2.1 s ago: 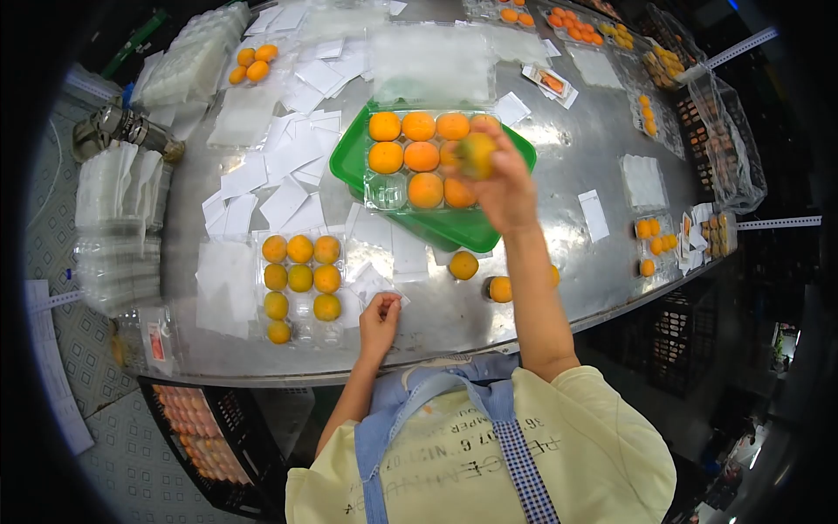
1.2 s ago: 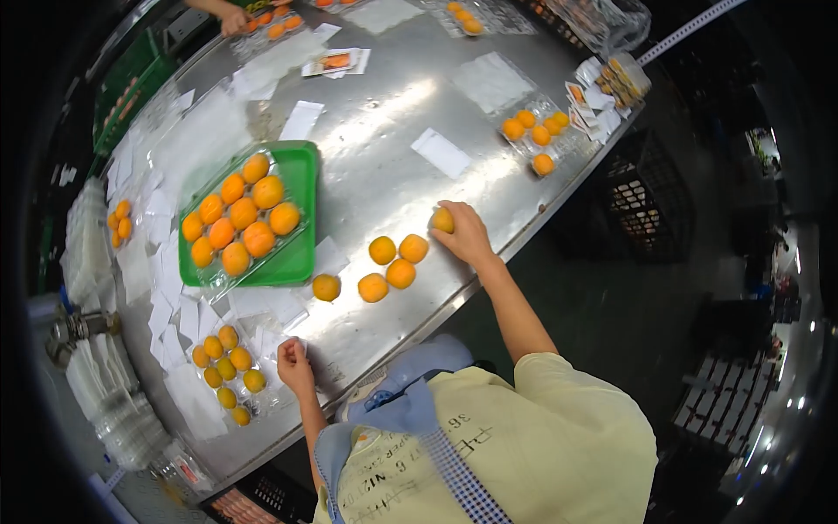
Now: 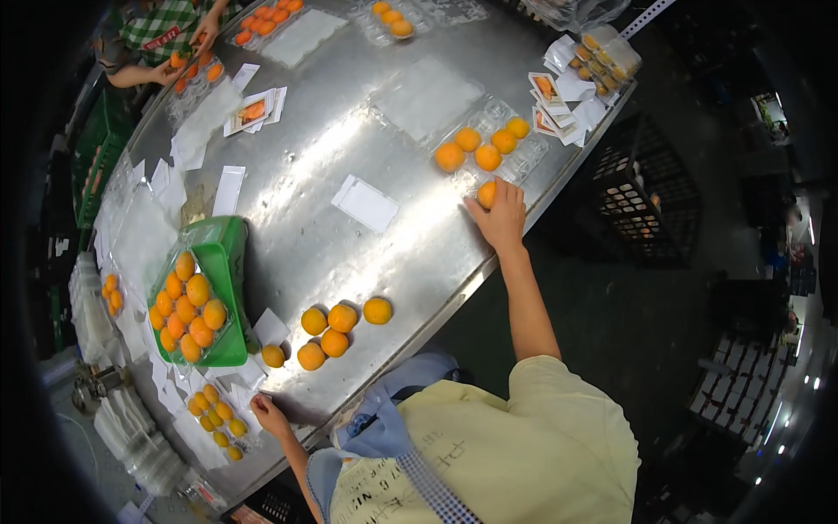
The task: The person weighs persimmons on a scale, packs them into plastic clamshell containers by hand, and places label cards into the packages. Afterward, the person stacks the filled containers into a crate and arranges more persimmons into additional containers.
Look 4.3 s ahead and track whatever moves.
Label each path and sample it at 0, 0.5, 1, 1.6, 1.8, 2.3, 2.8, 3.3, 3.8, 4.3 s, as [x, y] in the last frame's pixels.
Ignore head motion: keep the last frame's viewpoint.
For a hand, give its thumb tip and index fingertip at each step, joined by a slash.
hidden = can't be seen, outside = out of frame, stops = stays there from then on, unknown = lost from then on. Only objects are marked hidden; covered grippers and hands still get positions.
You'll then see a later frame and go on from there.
partly filled clear clamshell: [490, 155] [428, 218] [416, 226] stops
yellow-orange persimmon: [517, 128] [517, 128] [470, 217] [475, 215] [493, 202] [426, 234] [341, 290] [247, 350] [181, 347] [184, 346]
right hand: [477, 199]/[496, 179] [401, 275]/[418, 249] [455, 224]/[454, 206] [471, 235]/[468, 204] [477, 222]/[486, 191] [427, 226]/[398, 235] [318, 329]/[316, 310] [233, 400]/[215, 372] [179, 381]/[162, 364] [182, 380]/[166, 362]

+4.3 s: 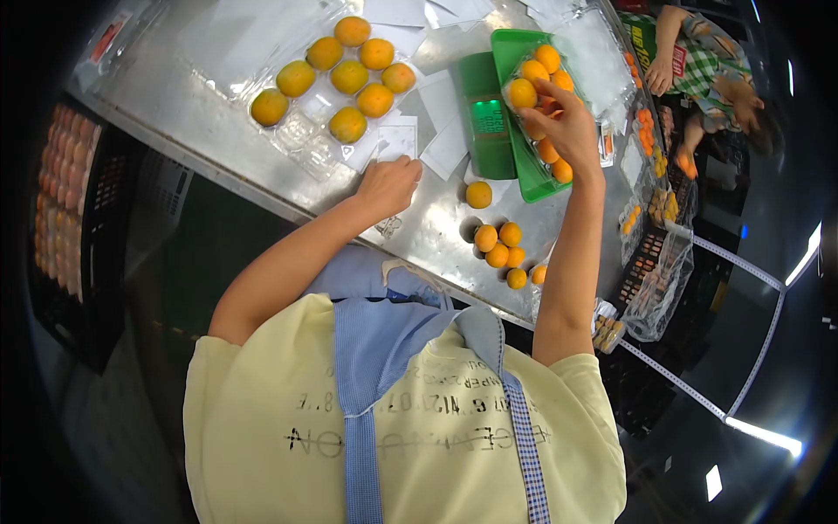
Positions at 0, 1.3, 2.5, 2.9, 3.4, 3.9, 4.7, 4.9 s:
orange persimmon: [573, 143] [573, 143] [598, 181] [526, 229] [525, 240] [538, 237] stops
yellow-green persimmon: [478, 195] [478, 195] [478, 195] [478, 195] [489, 217] [505, 237] stops
left hand: [413, 183]/[413, 176] [413, 184]/[414, 178] [423, 187]/[423, 182] [477, 211]/[488, 190] [489, 233]/[510, 213] [497, 237]/[528, 233] [465, 238]/[475, 232] [466, 237]/[474, 232]
right hand: [527, 110]/[541, 85] [604, 101]/[597, 108] [612, 193]/[607, 178] [532, 236]/[547, 232] [535, 254]/[549, 249] [555, 289]/[567, 286] [540, 283]/[556, 278] [544, 284]/[562, 281]

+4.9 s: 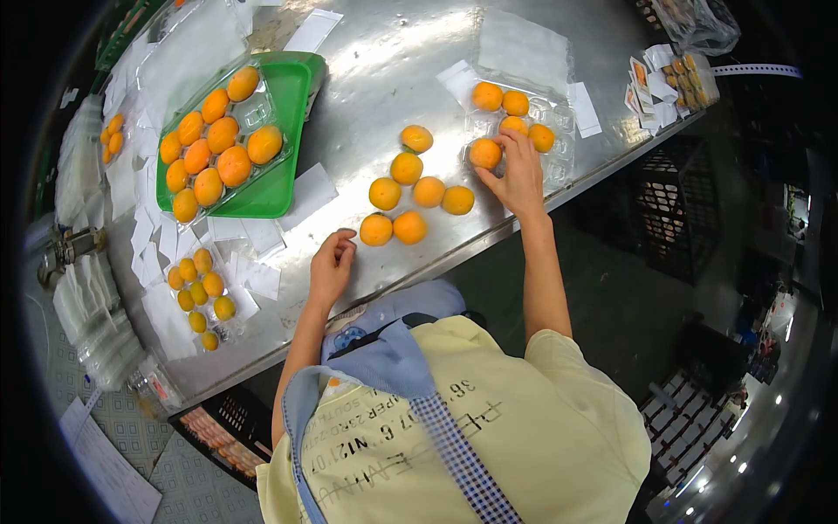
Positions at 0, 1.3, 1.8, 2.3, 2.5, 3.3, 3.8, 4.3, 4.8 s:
partly filled clear clamshell: [522, 135] [523, 136] [512, 145] [503, 151] stops
orange persimmon: [515, 102] [515, 102] [505, 111] [454, 143] [362, 231] [307, 276] [302, 259] [276, 267] [266, 271]
left hand: [348, 249]/[352, 234] [351, 246]/[354, 236] [352, 247]/[353, 237] [365, 255]/[353, 220] [367, 265]/[339, 208] [305, 291]/[295, 245] [274, 259]/[302, 235] [262, 265]/[274, 235] [265, 278]/[262, 240]
right hand: [485, 166]/[499, 137] [484, 160]/[502, 137] [501, 119]/[514, 101] [452, 166]/[476, 120] [381, 249]/[382, 199] [321, 238]/[326, 242] [317, 259]/[303, 233] [303, 283]/[278, 237] [303, 275]/[272, 243]

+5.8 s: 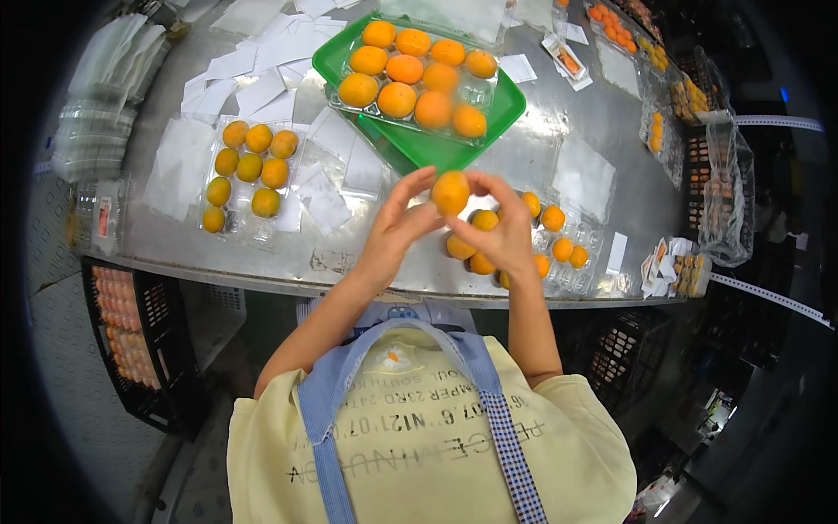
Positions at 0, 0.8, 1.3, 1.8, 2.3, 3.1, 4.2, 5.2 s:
orange persimmon: [450, 193] [452, 90] [433, 81] [433, 81] [433, 81] hidden hidden hidden
clear clamshell full of persimmons: [420, 77] [420, 77] [420, 77] [420, 77] [420, 77] [420, 76] [349, 239] [352, 239]
left hand: [430, 205]/[434, 175] [253, 233]/[256, 220] [253, 253]/[258, 244] [242, 257]/[247, 247] [259, 228]/[265, 220] [365, 77]/[353, 75] [300, 279]/[292, 257] [293, 284]/[288, 260]
right hand: [452, 214]/[471, 173] [478, 101]/[484, 73] [543, 118]/[549, 102] [523, 108]/[527, 96] [535, 6]/[531, 28] [477, 92]/[489, 92] [391, 259]/[411, 231] [410, 176]/[421, 165]

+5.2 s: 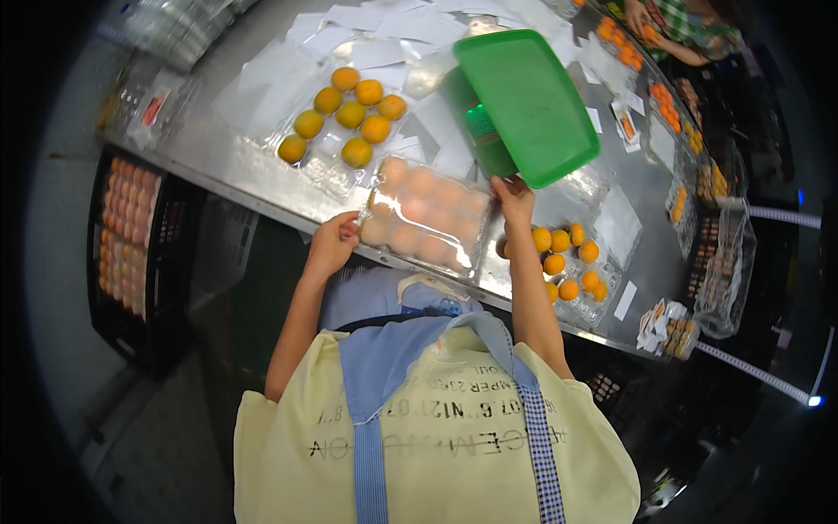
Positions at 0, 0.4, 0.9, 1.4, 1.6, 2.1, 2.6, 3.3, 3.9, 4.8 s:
clear clamshell full of persimmons: [426, 216] [425, 214] [422, 215] [423, 214] [425, 212] [457, 191] [458, 190] [461, 194] [466, 194] [459, 196]
green scale with tray: [521, 109] [522, 97] [525, 81] stops
left hand: [355, 240]/[357, 216] [354, 240]/[356, 215] [354, 241]/[356, 215] [353, 240]/[357, 215] [355, 229]/[360, 208] [391, 202]/[392, 206] [389, 200]/[394, 209] [417, 210]/[416, 214] [394, 189]/[386, 189] [400, 174]/[396, 182]
right hand: [494, 178]/[502, 173] [498, 163]/[504, 159] [501, 145]/[508, 143] [494, 194]/[501, 191] [471, 232]/[482, 226] [488, 250]/[506, 239] [470, 242]/[463, 243] [463, 245]/[458, 243] [494, 249]/[488, 250] [496, 238]/[497, 244]

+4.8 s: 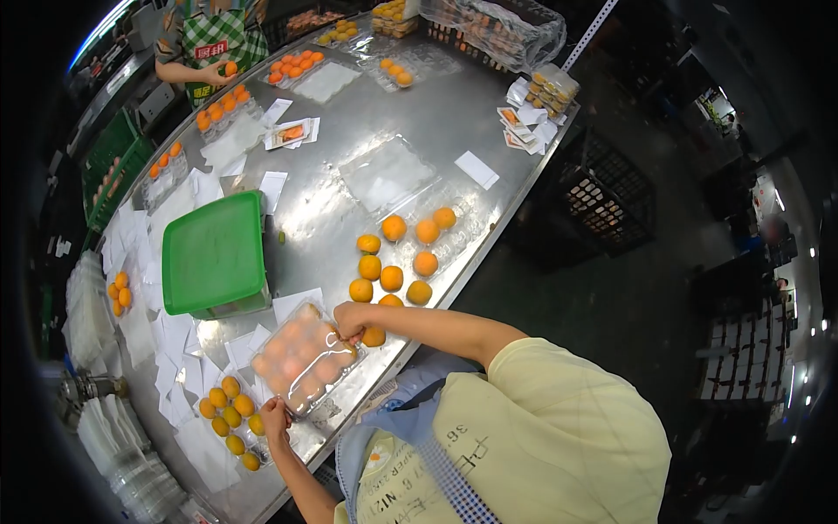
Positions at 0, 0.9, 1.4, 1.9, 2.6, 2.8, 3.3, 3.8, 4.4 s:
persimmon label card: hidden hidden [506, 118] [510, 102] [361, 356] [336, 359] [309, 384] [302, 378] [293, 386]

